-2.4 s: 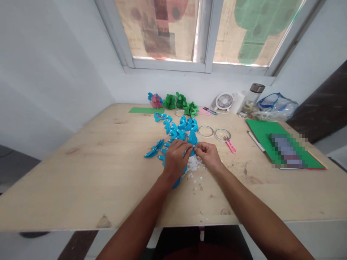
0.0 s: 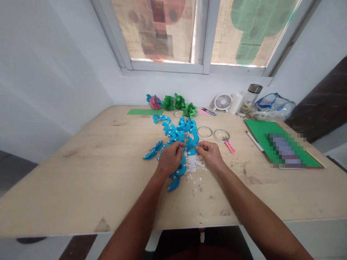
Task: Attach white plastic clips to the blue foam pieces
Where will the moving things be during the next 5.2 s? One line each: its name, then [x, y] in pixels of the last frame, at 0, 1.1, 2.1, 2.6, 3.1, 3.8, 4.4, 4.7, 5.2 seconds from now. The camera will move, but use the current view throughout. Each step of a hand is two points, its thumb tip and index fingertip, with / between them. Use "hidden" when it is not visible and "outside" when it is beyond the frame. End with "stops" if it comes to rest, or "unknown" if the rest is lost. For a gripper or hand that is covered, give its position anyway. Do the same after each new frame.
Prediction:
blue curved foam piece assembly: [192, 144] [193, 141] [194, 140] [195, 139] [193, 139] [193, 139] [198, 138] [198, 137] [194, 140]
left hand: [182, 148]/[185, 150] [189, 148]/[189, 147] [191, 151]/[190, 146] [190, 149]/[191, 149] [188, 148]/[191, 149] [188, 149]/[191, 150] [185, 150]/[189, 148] [183, 150]/[189, 150] [189, 148]/[191, 146]
right hand: [195, 147]/[196, 151] [193, 147]/[195, 153] [193, 147]/[193, 152] [194, 147]/[195, 154] [193, 149]/[196, 156] [193, 149]/[199, 157] [196, 145]/[198, 152] [196, 145]/[197, 153] [193, 148]/[194, 155]

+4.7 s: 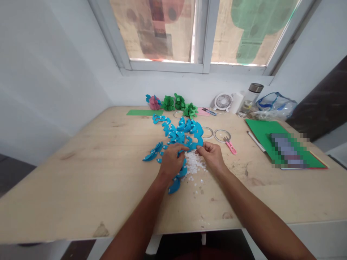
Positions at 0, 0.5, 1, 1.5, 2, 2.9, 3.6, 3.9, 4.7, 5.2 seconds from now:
blue curved foam piece assembly: [198, 138] [194, 141] [195, 141] [195, 141] [198, 139] [187, 144] [192, 151] [192, 152] [196, 149] [197, 150]
blue curved foam piece with white dots: hidden hidden hidden hidden hidden hidden hidden hidden [166, 161] [166, 170]
left hand: [184, 151]/[189, 151] [190, 149]/[191, 147] [188, 150]/[190, 146] [190, 151]/[192, 152] [187, 151]/[189, 152] [184, 146]/[184, 145] [190, 148]/[188, 150] [189, 148]/[189, 149] [165, 170]/[166, 159] [160, 172]/[167, 163]
right hand: [197, 146]/[198, 154] [194, 150]/[195, 156] [194, 149]/[195, 156] [194, 149]/[195, 156] [196, 147]/[198, 154] [191, 152]/[190, 154] [193, 150]/[198, 157] [194, 150]/[197, 156] [198, 147]/[202, 154] [198, 147]/[202, 154]

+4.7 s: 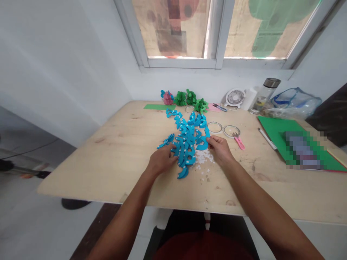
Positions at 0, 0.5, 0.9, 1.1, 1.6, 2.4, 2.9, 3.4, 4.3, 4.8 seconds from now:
blue curved foam piece assembly: [204, 140] [205, 141] [204, 141] [203, 143] [200, 149] [206, 142] [203, 150] [202, 144] stops
blue curved foam piece with white dots: [177, 150] [176, 157] [169, 163] [171, 166] [181, 152] [199, 162] [189, 145] [191, 138] [195, 142] [194, 144]
left hand: [176, 157]/[177, 149] [171, 158]/[177, 152] [165, 161]/[168, 159] [166, 163]/[167, 162] [174, 150]/[185, 146] [189, 167]/[191, 169] [183, 146]/[184, 147] [189, 135]/[187, 139] [197, 139]/[194, 141] [196, 139]/[193, 141]
right hand: [206, 139]/[209, 145] [206, 139]/[210, 146] [205, 140]/[207, 145] [204, 141]/[204, 144] [199, 148]/[200, 151] [207, 139]/[205, 140] [203, 147]/[202, 148] [204, 143]/[204, 144] [202, 143]/[201, 144] [202, 143]/[202, 147]

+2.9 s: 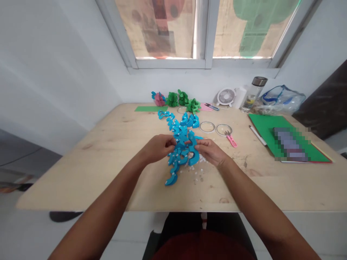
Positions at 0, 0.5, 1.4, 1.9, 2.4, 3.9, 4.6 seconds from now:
blue curved foam piece assembly: [195, 150] [194, 145] [192, 145] [192, 146] [192, 146] [190, 145] [189, 145]
blue curved foam piece with white dots: [181, 147] [183, 139] [186, 143] [186, 145] [184, 149] [187, 147] [186, 148]
left hand: [174, 147]/[176, 149] [180, 137]/[179, 141] [189, 140]/[186, 142] [188, 140]/[185, 142] [187, 140]/[185, 140] [188, 139]/[187, 142] [188, 139]/[187, 138]

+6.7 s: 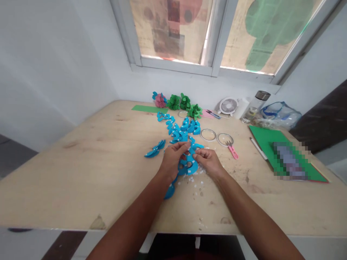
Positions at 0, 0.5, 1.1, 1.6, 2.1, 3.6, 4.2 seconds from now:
blue curved foam piece assembly: [194, 157] [196, 154] [196, 153] [201, 148] stops
blue curved foam piece with white dots: [189, 157] [193, 153] [194, 154] [199, 150] stops
left hand: [191, 146]/[190, 147] [193, 145]/[193, 148] [197, 152]/[194, 155] [200, 154]/[195, 150] [200, 157]/[200, 151] [199, 156]/[199, 150] [196, 154]/[197, 155]
right hand: [193, 155]/[195, 160] [198, 150]/[197, 154] [199, 148]/[198, 151] [203, 147]/[201, 151] stops

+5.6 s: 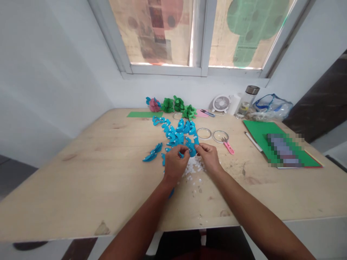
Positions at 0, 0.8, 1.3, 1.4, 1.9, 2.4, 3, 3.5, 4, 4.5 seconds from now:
blue curved foam piece assembly: [194, 147] [197, 147] [194, 141] [195, 141] [193, 142] [197, 140] [193, 142] [194, 142] [195, 141] [193, 144]
blue curved foam piece with white dots: [192, 149] [195, 149] [193, 143] [193, 143] [191, 144] [195, 142] [191, 144] [192, 144] [193, 143] [192, 146]
right hand: [195, 146]/[194, 152] [199, 143]/[198, 147] [191, 149]/[193, 153] [191, 149]/[194, 153] [190, 151]/[192, 155] [193, 148]/[197, 154] [191, 151]/[199, 158] [191, 150]/[200, 157] [192, 149]/[197, 155] [192, 152]/[197, 157]

